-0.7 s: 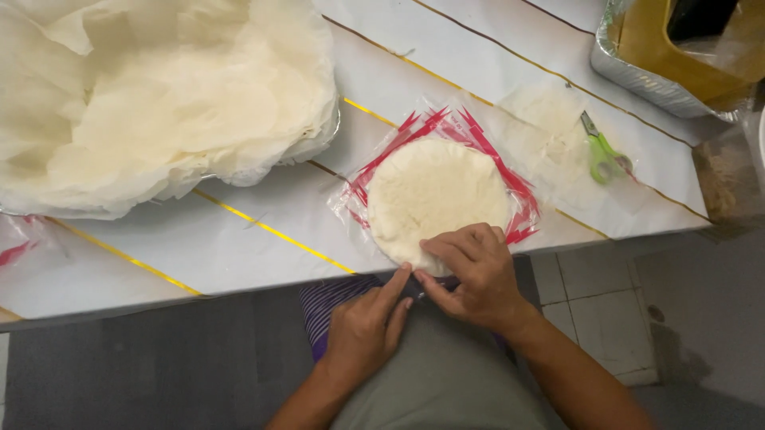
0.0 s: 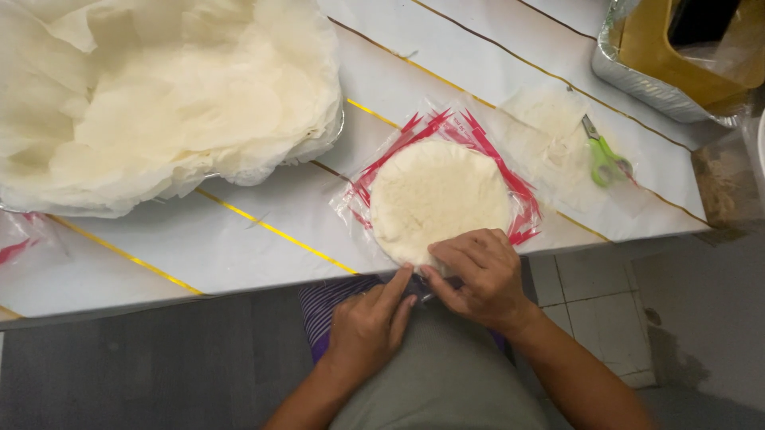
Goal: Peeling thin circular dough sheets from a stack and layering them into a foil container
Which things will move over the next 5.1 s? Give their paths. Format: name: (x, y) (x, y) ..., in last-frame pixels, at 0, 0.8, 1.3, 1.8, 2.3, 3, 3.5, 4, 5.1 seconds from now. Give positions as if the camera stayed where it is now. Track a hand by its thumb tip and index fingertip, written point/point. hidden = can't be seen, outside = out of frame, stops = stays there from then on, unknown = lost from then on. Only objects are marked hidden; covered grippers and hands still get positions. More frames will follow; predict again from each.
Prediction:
left hand: (411, 297)/(411, 266) (415, 301)/(409, 257) (409, 301)/(408, 261) (413, 303)/(414, 270) (417, 301)/(415, 275) (425, 257)/(426, 241) (425, 251)/(430, 248) (424, 247)/(426, 244) (429, 276)/(430, 263)
right hand: (423, 262)/(433, 252) (417, 262)/(425, 251) (427, 254)/(427, 251) (436, 262)/(436, 257) (440, 249)/(439, 237) (450, 250)/(444, 239) (456, 242)/(448, 235) (454, 259)/(455, 248) (449, 234)/(451, 237)

